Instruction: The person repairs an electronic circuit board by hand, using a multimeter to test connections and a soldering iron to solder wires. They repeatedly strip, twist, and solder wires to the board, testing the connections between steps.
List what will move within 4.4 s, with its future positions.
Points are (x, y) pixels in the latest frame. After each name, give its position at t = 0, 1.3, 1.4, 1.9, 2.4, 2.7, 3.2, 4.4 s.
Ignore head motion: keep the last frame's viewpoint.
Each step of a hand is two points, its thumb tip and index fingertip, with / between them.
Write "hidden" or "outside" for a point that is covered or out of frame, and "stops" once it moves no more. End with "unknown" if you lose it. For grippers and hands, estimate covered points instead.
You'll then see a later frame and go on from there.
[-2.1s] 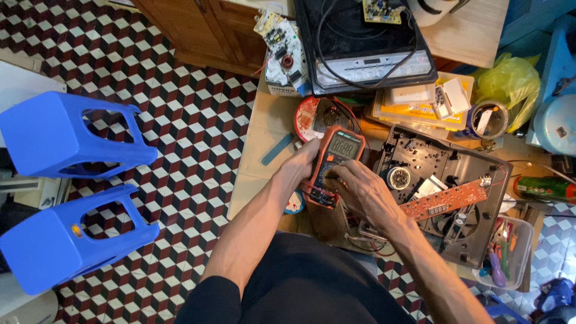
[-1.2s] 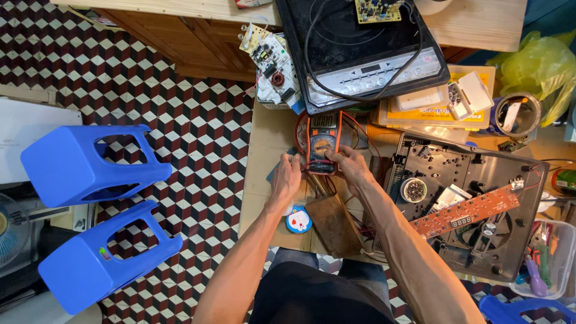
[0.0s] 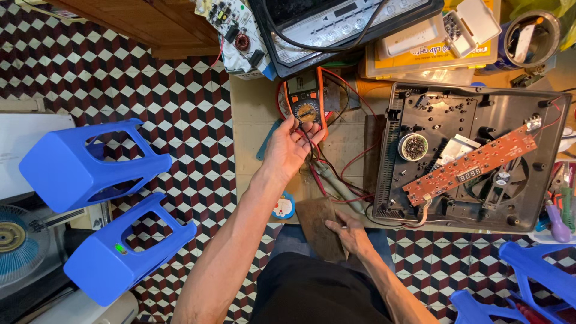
orange digital multimeter: (305, 102) (297, 116) stops
red multimeter test probe: (320, 184) (340, 208) (335, 207) (360, 267) (449, 312) outside (571, 290) (573, 169)
black multimeter test probe: hidden (348, 207) (341, 207) (372, 279) (458, 314) outside outside outside
left hand: (291, 115)/(304, 119) (289, 175)/(309, 169) (316, 184)/(327, 189) (270, 105)/(267, 133) (236, 57)/(242, 81) (334, 167)/(319, 167) (514, 233)/(518, 223) (552, 142)/(553, 131)
right hand: (326, 222)/(331, 211) (356, 171)/(335, 173) (344, 164)/(323, 164) (360, 289)/(358, 286) (450, 321)/(442, 314) outside (572, 315)/(560, 287) outside

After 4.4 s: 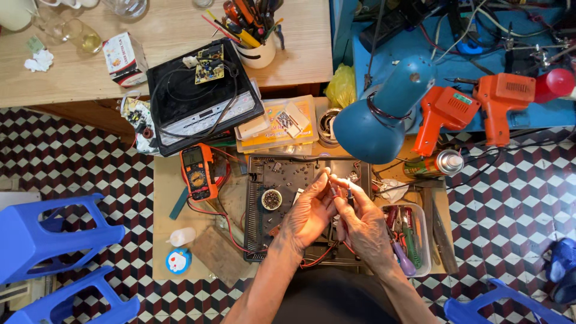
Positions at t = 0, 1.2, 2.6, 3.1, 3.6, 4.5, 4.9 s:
red multimeter test probe: (337, 196) (312, 218) (308, 227) (308, 212) (309, 211) (305, 214) (296, 224)
black multimeter test probe: (350, 199) (369, 208) (364, 201) (353, 204) (349, 204) (338, 207) (328, 212)
tiny black electronic component: (328, 174) (351, 188) (335, 190) (331, 195) (328, 196) (321, 198) (309, 203)
left hand: (321, 180)/(326, 173) (321, 189)/(324, 176) (319, 199)/(326, 201) (322, 201)/(323, 192) (324, 203)/(323, 194) (316, 205)/(315, 198) (304, 212)/(302, 206)
right hand: (339, 200)/(336, 181) (353, 198)/(353, 178) (342, 198)/(338, 190) (338, 200)/(335, 194) (334, 201)/(329, 196) (327, 205)/(324, 199) (318, 209)/(313, 204)

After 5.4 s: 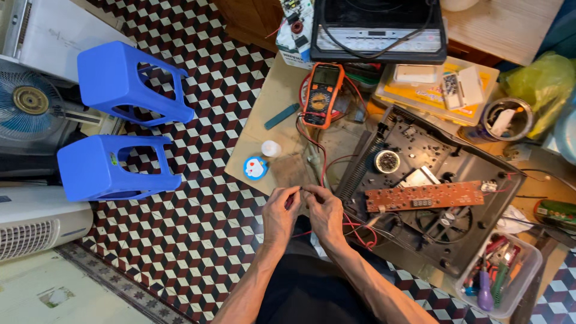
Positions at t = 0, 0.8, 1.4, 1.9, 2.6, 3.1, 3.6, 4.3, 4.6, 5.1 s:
red multimeter test probe: (290, 202) (287, 174) stops
black multimeter test probe: (316, 198) (305, 175) stops
tiny black electronic component: (301, 188) (295, 166) hidden hidden (295, 162) (295, 163) (295, 163) (294, 164) (294, 164) hidden
left hand: (299, 193)/(296, 185) (292, 170)/(290, 163) (291, 173)/(292, 164) (290, 166)/(289, 159) (290, 165)/(289, 158) (292, 167)/(291, 162) stops
right hand: (307, 190)/(305, 187) (299, 169)/(300, 166) stops

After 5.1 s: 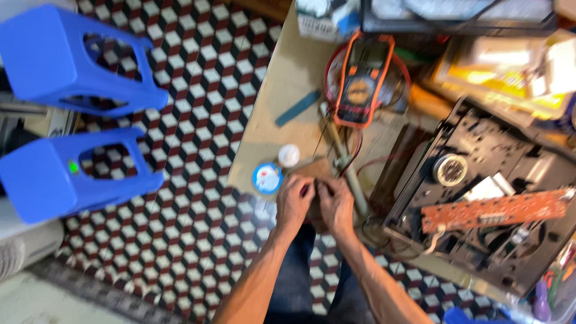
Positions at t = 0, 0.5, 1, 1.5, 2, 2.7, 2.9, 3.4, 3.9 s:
red multimeter test probe: (305, 190) (307, 193) (307, 195) (308, 195) (308, 196) (308, 197) (322, 200) (358, 229) (311, 157)
black multimeter test probe: (328, 189) (330, 192) (328, 193) (329, 194) (329, 195) (362, 190) (397, 193) (413, 237) (429, 273)
left hand: (312, 187)/(309, 182) (315, 190)/(313, 182) (314, 192)/(311, 183) (313, 194)/(312, 184) (315, 194)/(313, 184) (323, 187)/(319, 177) (331, 190)/(332, 191) (383, 205)/(384, 208) (326, 144)/(324, 140)
right hand: (320, 187)/(321, 181) (324, 188)/(323, 181) (322, 188)/(323, 182) (322, 188)/(323, 184) (322, 189)/(322, 184) (356, 187)/(355, 178) (389, 187)/(389, 179) (406, 228)/(403, 218) (437, 251)/(419, 240)

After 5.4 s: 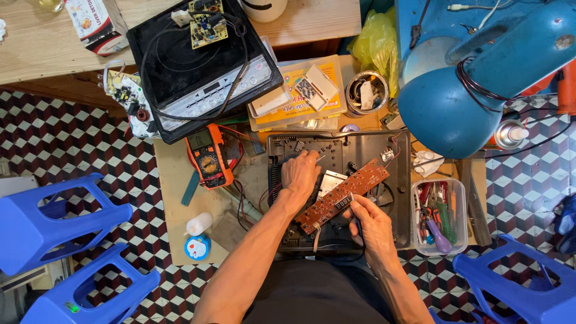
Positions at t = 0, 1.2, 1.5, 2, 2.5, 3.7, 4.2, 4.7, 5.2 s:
red multimeter test probe: (311, 162) (315, 186) (331, 186) (332, 188) (294, 170) (308, 162) (265, 186) (266, 210) (258, 214)
black multimeter test probe: (357, 222) (361, 210) (375, 214) (375, 217) (365, 209) (367, 200) (346, 189) (312, 148) (322, 147)
left hand: (318, 169)/(314, 159) (340, 184)/(345, 173) (356, 185)/(354, 158) (358, 185)/(357, 162) (308, 167)/(306, 163) (314, 165)/(313, 163) (288, 185)/(289, 182) (285, 204)/(287, 203) (276, 206)/(279, 205)
right hand: (355, 204)/(350, 196) (361, 196)/(349, 181) (379, 198)/(369, 180) (379, 198)/(368, 180) (368, 191)/(358, 181) (368, 183)/(360, 176) (334, 185)/(334, 191) (300, 151)/(306, 146) (313, 147)/(317, 146)

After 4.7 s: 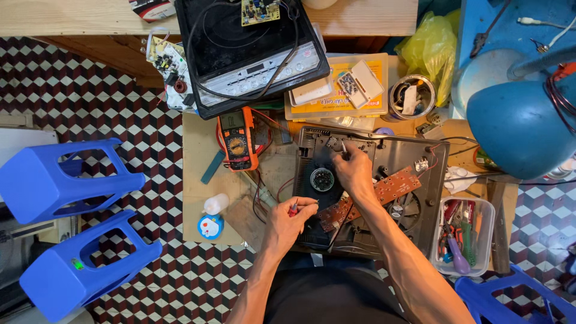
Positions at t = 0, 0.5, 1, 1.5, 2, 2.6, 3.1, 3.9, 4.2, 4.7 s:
red multimeter test probe: (293, 210) (285, 212) (293, 214) (308, 242) (333, 246) (397, 220) (392, 210) (403, 212) stops
black multimeter test probe: (346, 153) (357, 154) (358, 216) (359, 243) (384, 255) (478, 242) (480, 206) (472, 219) stops
tiny black electronic component: hidden hidden hidden (330, 236) (358, 243) (449, 214) (439, 193) (441, 198) (440, 202) (436, 201)
left hand: (315, 207)/(315, 206) (305, 208)/(307, 207) (313, 213)/(313, 211) (325, 242)/(324, 235) (352, 248)/(353, 242) (428, 220)/(430, 208) (419, 209)/(417, 196) (433, 207)/(424, 183) (433, 208)/(422, 184) (429, 208)/(419, 184)
right hand: (334, 154)/(339, 150) (348, 152)/(351, 152) (345, 214)/(340, 218) (337, 237)/(335, 243) (366, 246)/(364, 250) (467, 221)/(462, 209) (454, 196)/(446, 195) (452, 204)/(441, 205) (455, 208)/(442, 201) (451, 210)/(439, 198)

